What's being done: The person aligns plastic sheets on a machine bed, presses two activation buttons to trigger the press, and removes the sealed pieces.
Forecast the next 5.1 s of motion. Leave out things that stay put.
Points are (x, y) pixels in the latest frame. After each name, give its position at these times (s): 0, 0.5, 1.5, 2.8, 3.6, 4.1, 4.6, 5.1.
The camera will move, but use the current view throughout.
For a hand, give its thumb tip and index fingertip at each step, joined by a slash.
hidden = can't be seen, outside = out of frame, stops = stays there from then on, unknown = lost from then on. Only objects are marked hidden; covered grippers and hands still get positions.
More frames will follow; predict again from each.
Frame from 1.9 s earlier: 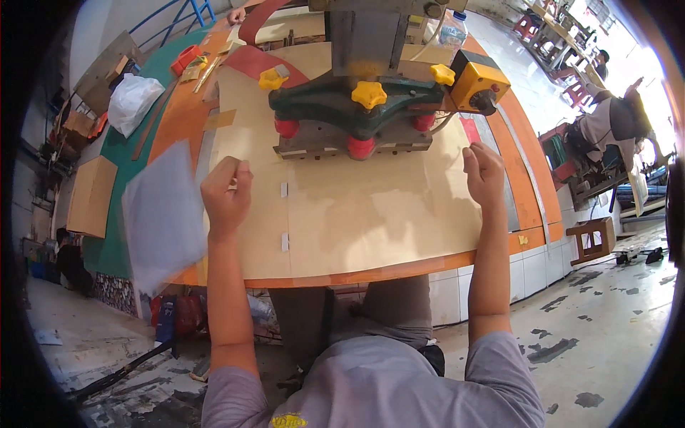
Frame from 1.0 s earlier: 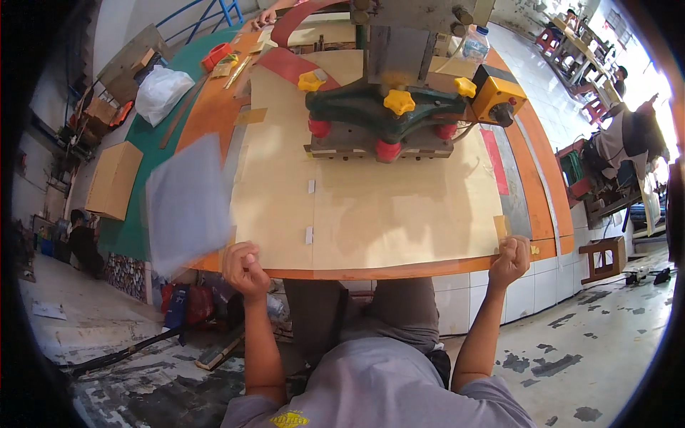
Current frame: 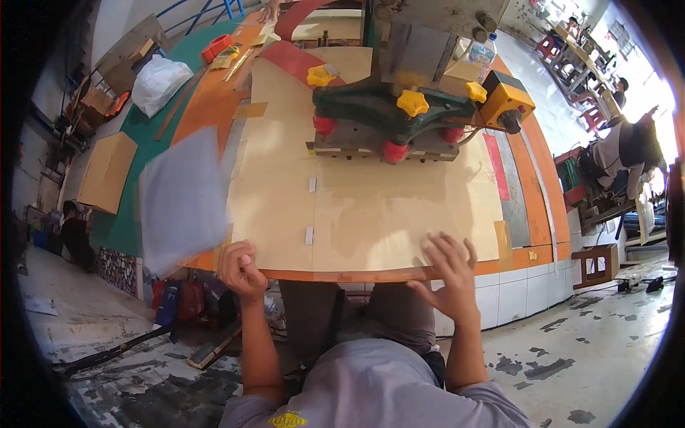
clear plastic sheet: (385, 214) (390, 210) (400, 257) (450, 320) hidden hidden hidden hidden
left hand: (244, 248)/(251, 248) (244, 246)/(251, 246) (243, 246)/(250, 246) (234, 241)/(240, 239) (206, 240)/(195, 221) (205, 234)/(202, 236) (163, 209)/(161, 196) (159, 221)/(150, 202)
right hand: (415, 277)/(431, 245) (416, 270)/(411, 254) (447, 305)/(437, 293) (442, 331)/(440, 329) (430, 313)/(432, 312) (450, 299)/(453, 296) (395, 320)/(395, 311) (368, 325)/(367, 318)

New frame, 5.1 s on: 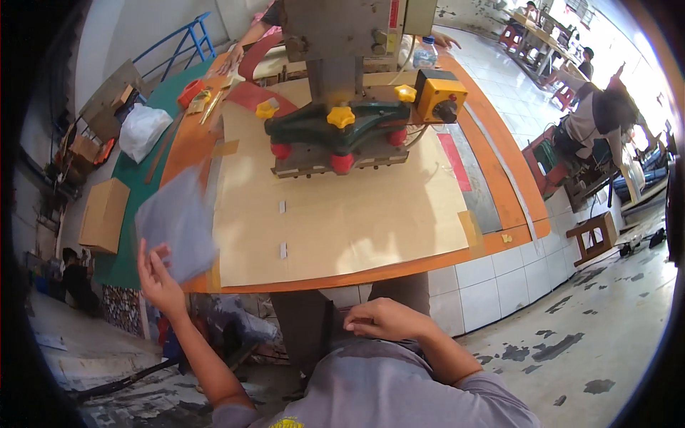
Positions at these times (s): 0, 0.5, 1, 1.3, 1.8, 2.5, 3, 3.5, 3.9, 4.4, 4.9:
clear plastic sheet: (180, 223) (326, 293) (358, 236) (358, 231) (354, 230) (358, 233) (353, 231) stops
left hand: (155, 252)/(146, 236) (359, 336)/(361, 318) (348, 290)/(333, 255) (342, 281)/(324, 247) (343, 281)/(324, 244) (296, 261)/(291, 232) (297, 260)/(292, 229) (296, 258)/(290, 229) (296, 258)/(291, 228) (281, 279)/(271, 257) (280, 278)/(275, 258)
right hand: (350, 327)/(349, 321) (378, 290)/(369, 290) (442, 252)/(448, 235) (439, 246)/(441, 231) (423, 239)/(427, 219) unknown

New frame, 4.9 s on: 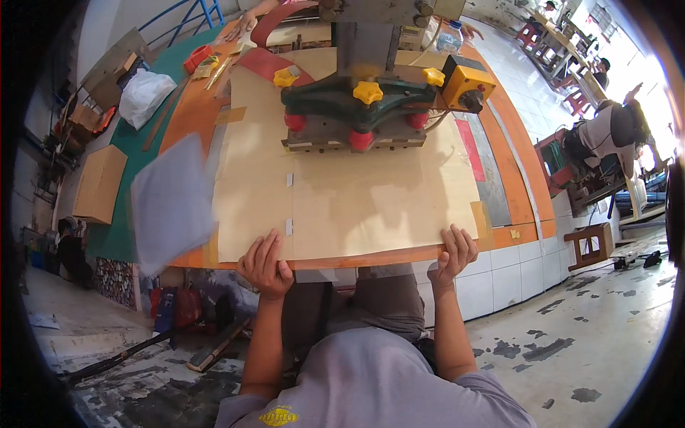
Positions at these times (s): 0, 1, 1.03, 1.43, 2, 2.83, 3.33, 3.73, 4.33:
left hand: (281, 256)/(277, 233) (264, 231)/(265, 222) (264, 219)/(265, 213) (288, 167)/(286, 146) (314, 186)/(311, 152) (321, 193)/(323, 165) (321, 195)/(320, 173) (322, 193)/(319, 168) (315, 192)/(312, 169)
right hand: (446, 250)/(444, 227) (451, 207)/(449, 196) (446, 197)/(444, 185) (418, 152)/(418, 136) (404, 171)/(403, 159) (387, 187)/(381, 160) (388, 186)/(381, 162) (389, 182)/(381, 157) (393, 182)/(386, 159)

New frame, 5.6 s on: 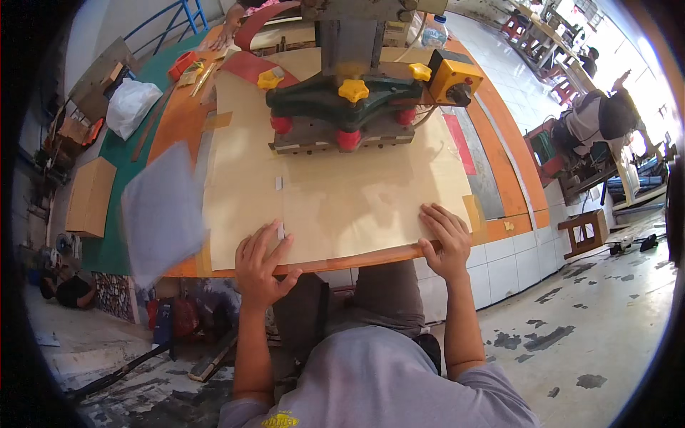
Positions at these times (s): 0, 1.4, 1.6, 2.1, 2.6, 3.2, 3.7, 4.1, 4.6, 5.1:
clear plastic sheet: (355, 205) (355, 205) (354, 207) (356, 203) (369, 260) (372, 242) (371, 239) (376, 226) stops
left hand: (302, 264)/(288, 235) (268, 273)/(246, 254) (268, 274)/(245, 255) (269, 273)/(247, 254) (259, 263)/(248, 245) (326, 219)/(322, 188) (314, 204)/(312, 205) (300, 184)/(306, 188) (300, 183)/(305, 186) (295, 183)/(301, 187)
right hand: (419, 233)/(425, 213) (389, 263)/(396, 235) (390, 258)/(389, 239) (395, 236)/(387, 226) (422, 306)/(408, 294) (415, 227)/(418, 192) (427, 217)/(430, 204) (456, 186)/(458, 176) (454, 186)/(456, 176) (452, 187)/(453, 178)

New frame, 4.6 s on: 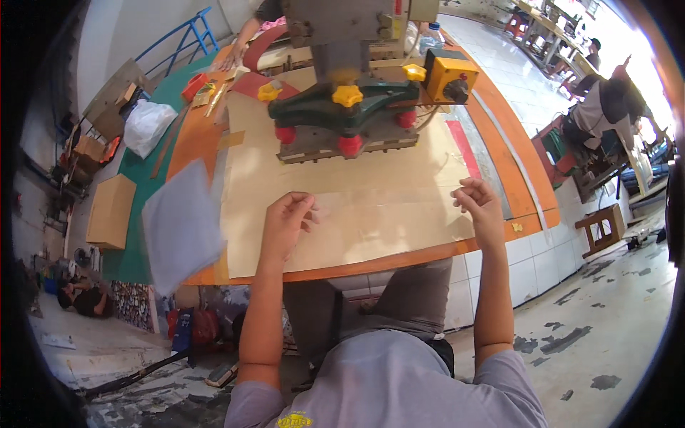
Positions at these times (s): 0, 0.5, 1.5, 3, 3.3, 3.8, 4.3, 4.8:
clear plastic sheet: (383, 235) (381, 232) (414, 220) hidden hidden hidden hidden hidden
clear plastic sheet: hidden hidden hidden (174, 224) (178, 222) (190, 206) (375, 283) (365, 226)
left hand: (309, 196)/(314, 199) (304, 196)/(310, 199) (333, 198)/(338, 193) (194, 257)/(194, 253) (190, 251)/(190, 254) (179, 246)/(178, 246) (371, 311)/(366, 283) (348, 253)/(336, 222)
right hand: (458, 190)/(460, 181) (455, 191)/(456, 183) (403, 286)/(412, 268) (518, 270)/(520, 264) (534, 203)/(542, 187) (502, 191)/(506, 180) (423, 265)/(423, 253) (433, 224)/(435, 206)

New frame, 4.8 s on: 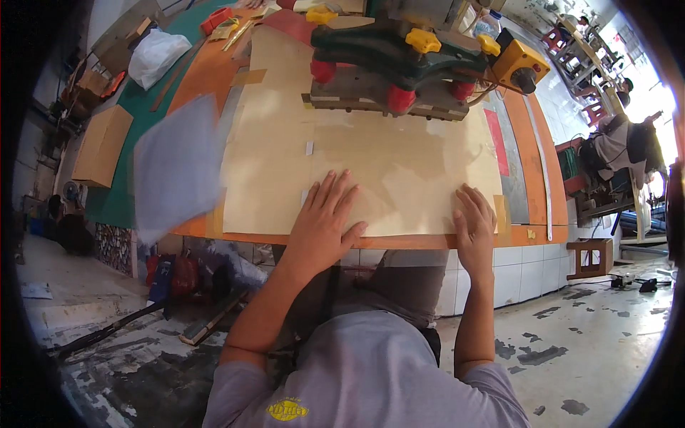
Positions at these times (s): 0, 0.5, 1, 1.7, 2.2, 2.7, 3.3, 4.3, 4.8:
left hand: (363, 222)/(356, 185) (360, 216)/(354, 180) (313, 208)/(314, 177) (314, 205)/(315, 174) (315, 206)/(313, 174) (287, 240)/(272, 211) (288, 241)/(269, 217) stops

